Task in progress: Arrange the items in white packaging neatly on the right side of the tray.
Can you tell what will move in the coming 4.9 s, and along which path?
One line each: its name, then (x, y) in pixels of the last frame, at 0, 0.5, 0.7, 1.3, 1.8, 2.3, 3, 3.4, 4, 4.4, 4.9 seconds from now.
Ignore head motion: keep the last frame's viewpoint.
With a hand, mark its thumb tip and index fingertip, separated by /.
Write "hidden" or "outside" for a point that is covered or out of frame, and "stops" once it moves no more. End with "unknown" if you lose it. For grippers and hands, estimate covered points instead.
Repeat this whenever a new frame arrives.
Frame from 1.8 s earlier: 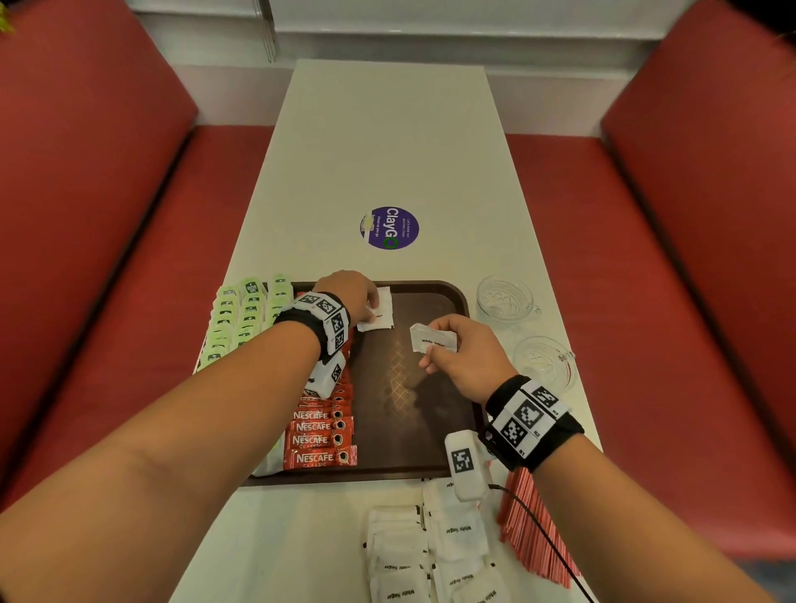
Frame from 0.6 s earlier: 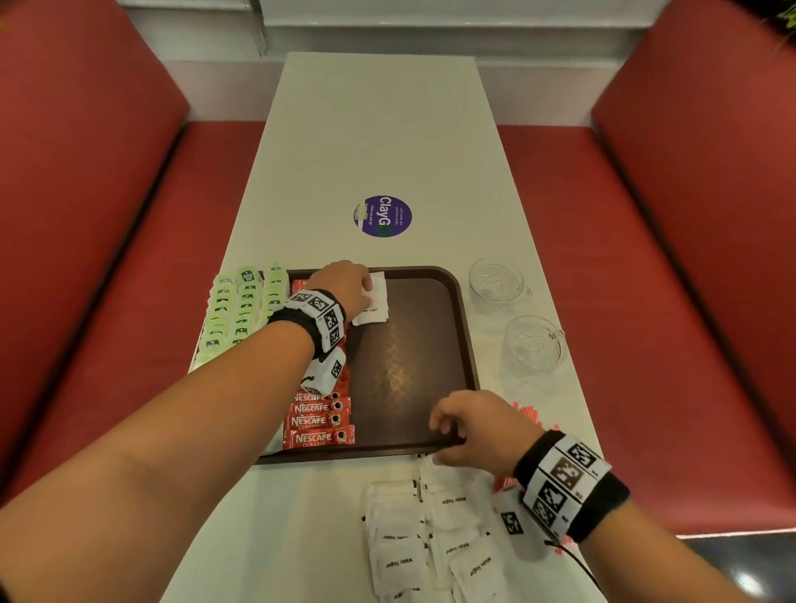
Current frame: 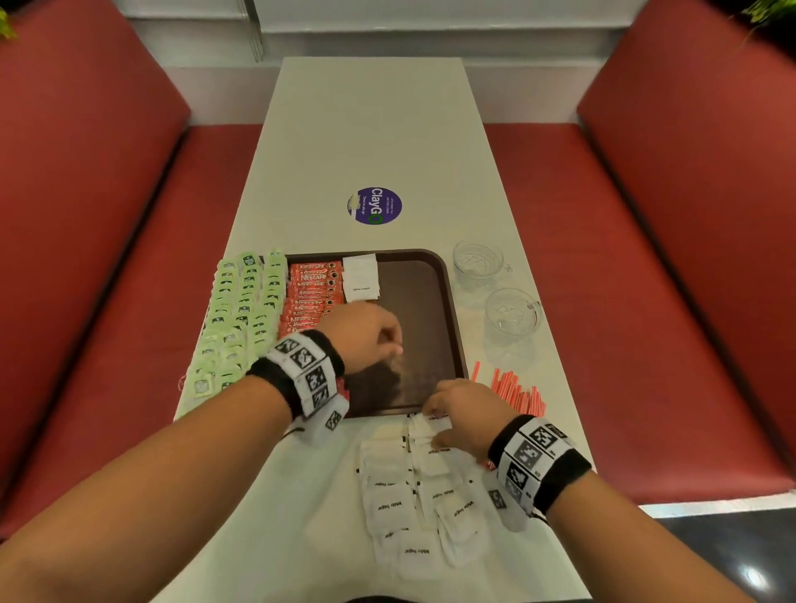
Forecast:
white sugar packet: hidden hidden hidden (400, 358) (381, 327) (407, 319) (363, 297) stops
white sugar packet: hidden hidden hidden (401, 369) (425, 346) (425, 326) (419, 291) (412, 298) (407, 291) (384, 284) (366, 272)
white sugar packet: hidden hidden hidden (390, 383) (425, 358) (439, 336) (425, 295) (421, 298) (427, 289) (430, 285) (425, 282)
left hand: (401, 349)/(396, 348) (409, 430)/(417, 419) (416, 425)/(419, 423) (377, 363)/(382, 362) (373, 331)/(368, 321) (396, 322)/(392, 319) (360, 296)/(344, 278) (359, 295)/(347, 278) (398, 263)/(394, 277) (375, 283)/(377, 279) (361, 271)/(354, 257)
right hand: (427, 437)/(421, 410) (442, 437)/(427, 420) (443, 441)/(433, 420) (404, 376)/(413, 372) (413, 354)/(420, 344) (414, 330)/(411, 318) (425, 299)/(413, 292) (416, 299)/(408, 293) (418, 289)/(414, 279) (424, 298)/(406, 286) (413, 292)/(412, 284)

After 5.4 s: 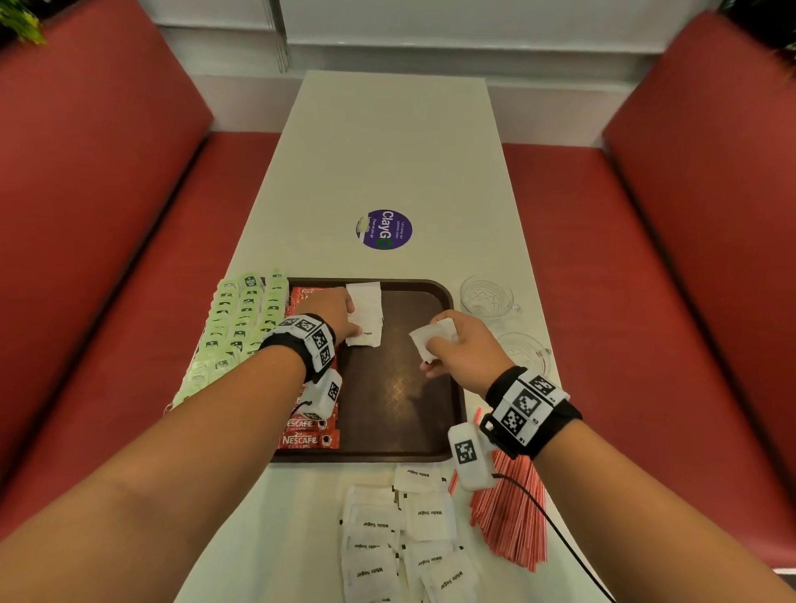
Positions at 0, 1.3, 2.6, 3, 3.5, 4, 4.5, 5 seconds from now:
white sugar packet: (434, 338) (358, 328) (365, 352) (365, 352) (365, 352) (365, 352) (365, 352) hidden
white sugar packet: hidden hidden hidden hidden (436, 490) (433, 440) (356, 341) (364, 347)
white sugar packet: hidden hidden hidden (429, 460) (479, 462) (454, 445) (450, 398) (438, 395)
left hand: (359, 330)/(350, 310) (349, 323)/(344, 322) (415, 488)/(408, 469) (427, 468)/(417, 457) (441, 511)/(442, 472) (434, 453)/(428, 443) (348, 349)/(346, 338) (355, 346)/(344, 324)
right hand: (431, 341)/(425, 333) (413, 408)/(418, 390) (424, 467)/(427, 475) (435, 474)/(444, 473) (478, 468)/(472, 458) (436, 450)/(443, 449) (441, 400)/(450, 399) (432, 398)/(433, 394)

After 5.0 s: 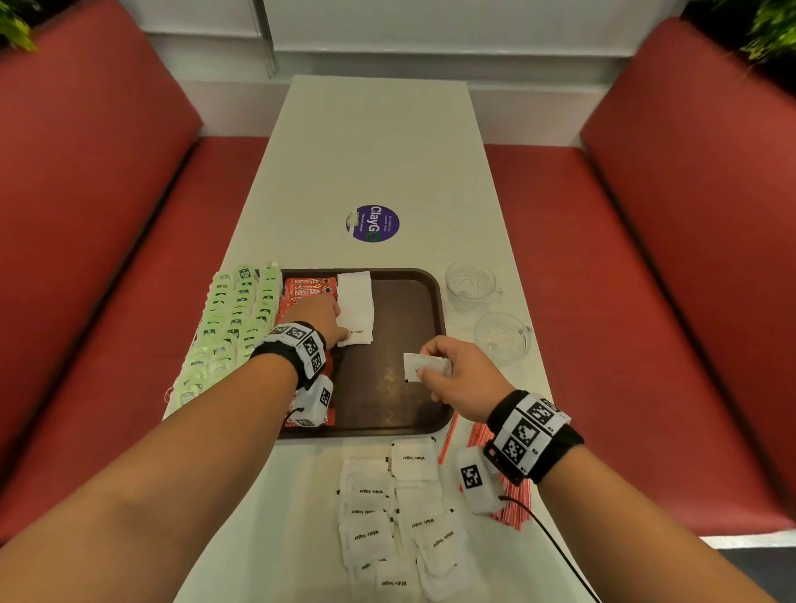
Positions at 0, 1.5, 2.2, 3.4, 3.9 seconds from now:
white sugar packet: (425, 367) (357, 339) hidden (360, 357) hidden
white sugar packet: (414, 459) (414, 459) (412, 453) (383, 407) (351, 352)
white sugar packet: hidden hidden hidden (424, 416) (412, 374)
left hand: (347, 331)/(336, 311) (352, 329)/(349, 325) (380, 345)/(376, 334) (380, 415)/(387, 397) (342, 352)/(344, 347)
right hand: (420, 371)/(421, 367) (413, 450)/(410, 436) (422, 460)/(424, 449) (390, 438)/(396, 428) (407, 377)/(404, 366)

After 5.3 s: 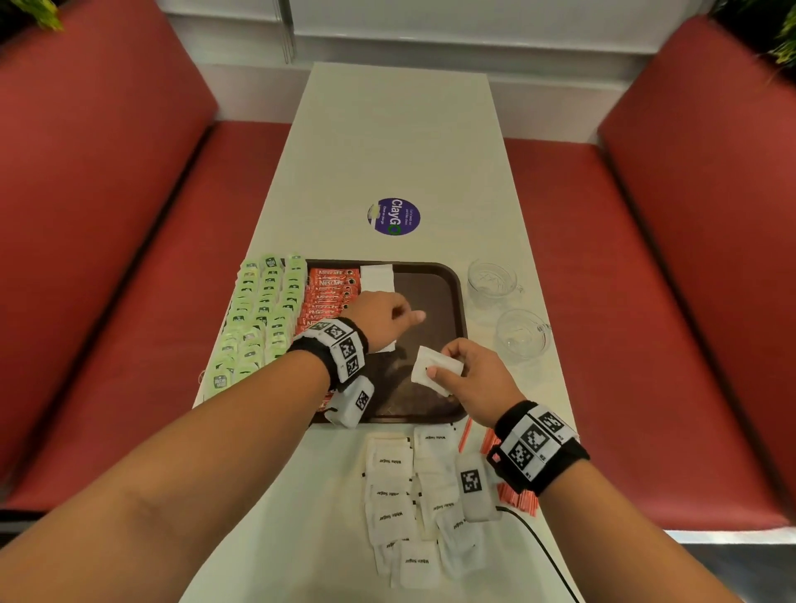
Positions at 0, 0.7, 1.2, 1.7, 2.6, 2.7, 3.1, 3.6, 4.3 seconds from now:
white sugar packet: (437, 370) (376, 345) (381, 348) (383, 352) (387, 363) (387, 363) (387, 363) hidden hidden
white sugar packet: hidden hidden hidden hidden (395, 417) (395, 412) (409, 410) (381, 357) (392, 365)
white sugar packet: hidden hidden hidden hidden (446, 433) (446, 421) (431, 404) (465, 384) (444, 376)
left hand: (422, 313)/(407, 322) (367, 335)/(361, 329) (379, 339)/(375, 325) (406, 404)/(402, 397) (386, 420)/(393, 406) (390, 417)/(396, 402) (405, 407)/(406, 403) (376, 353)/(372, 340) (412, 335)/(408, 339)
right hand: (429, 368)/(441, 364) (429, 444)/(426, 425) (439, 460)/(433, 437) (443, 461)/(438, 445) (445, 436)/(445, 430) (448, 426)/(445, 422) (415, 408)/(419, 410) (463, 386)/(457, 389) (442, 377)/(445, 373)

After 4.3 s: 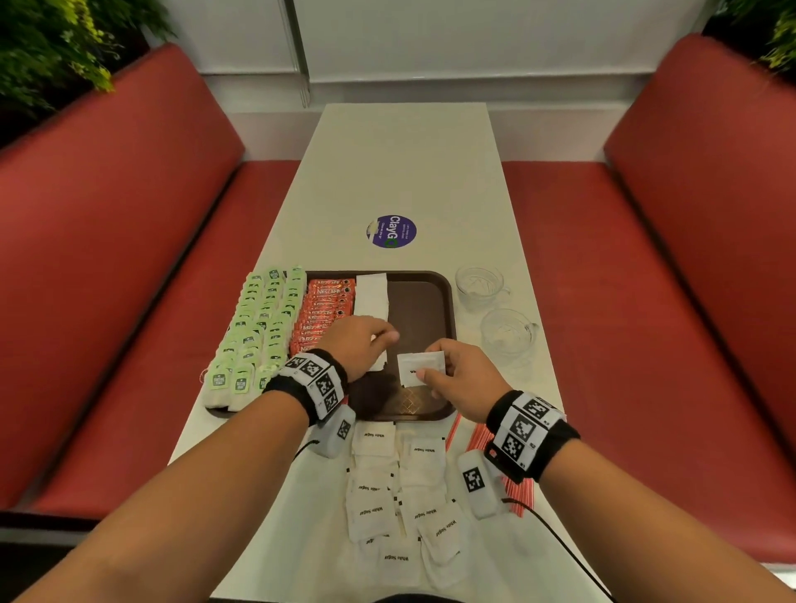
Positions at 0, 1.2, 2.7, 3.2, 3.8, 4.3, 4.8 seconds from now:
white sugar packet: (422, 368) (371, 368) hidden hidden hidden hidden hidden
white sugar packet: hidden hidden hidden (431, 450) (425, 428) (412, 389) (370, 388)
left hand: (395, 332)/(394, 338) (371, 376)/(370, 358) (363, 386)/(376, 363) (374, 370)/(371, 362) (377, 381)/(379, 371) (402, 390)/(408, 384) (367, 372)/(369, 368)
right hand: (420, 369)/(423, 365) (418, 455)/(432, 437) (428, 471)/(435, 456) (433, 450)/(429, 446) (427, 428)/(430, 424) (414, 392)/(418, 385) (411, 481)/(416, 445)

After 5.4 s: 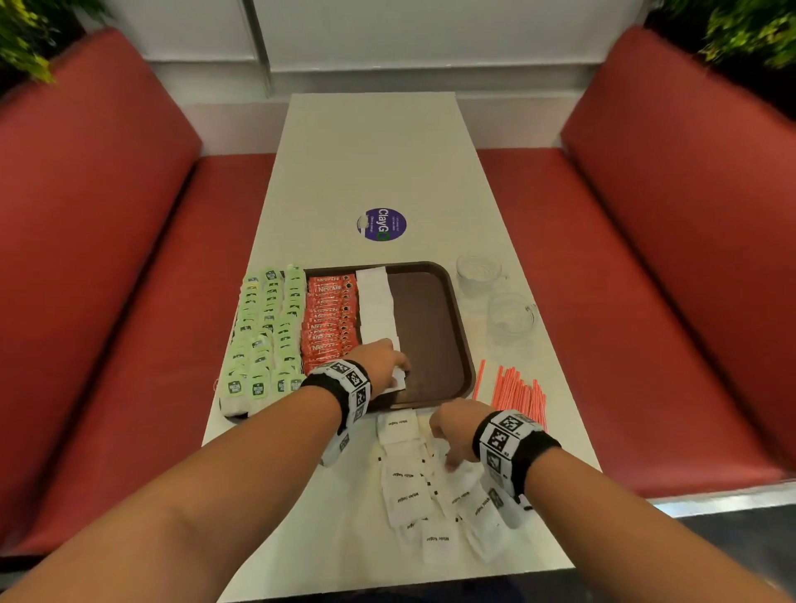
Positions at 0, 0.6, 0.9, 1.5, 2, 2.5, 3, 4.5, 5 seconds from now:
white sugar packet: (398, 426) (403, 428) (401, 429) (408, 400) (385, 359) (389, 384) (391, 377) hidden hidden
white sugar packet: hidden (448, 424) (466, 407) (472, 388) (448, 367) (451, 364) (437, 372) (395, 389) (387, 384)
left hand: (396, 378)/(408, 364) (398, 439)/(404, 419) (394, 443)/(397, 419) (406, 401)/(408, 384) (377, 366)/(375, 351) (382, 384)/(375, 360) (393, 376)/(391, 367) (403, 394)/(403, 389) (395, 449)/(403, 415)
right hand: (447, 468)/(444, 438) (444, 427)/(447, 411) (462, 410)/(465, 406) (456, 404)/(450, 391) (438, 369)/(437, 365) (442, 360)/(449, 367) (436, 375)/(436, 368) (449, 474)/(441, 444) (444, 439)/(442, 426)

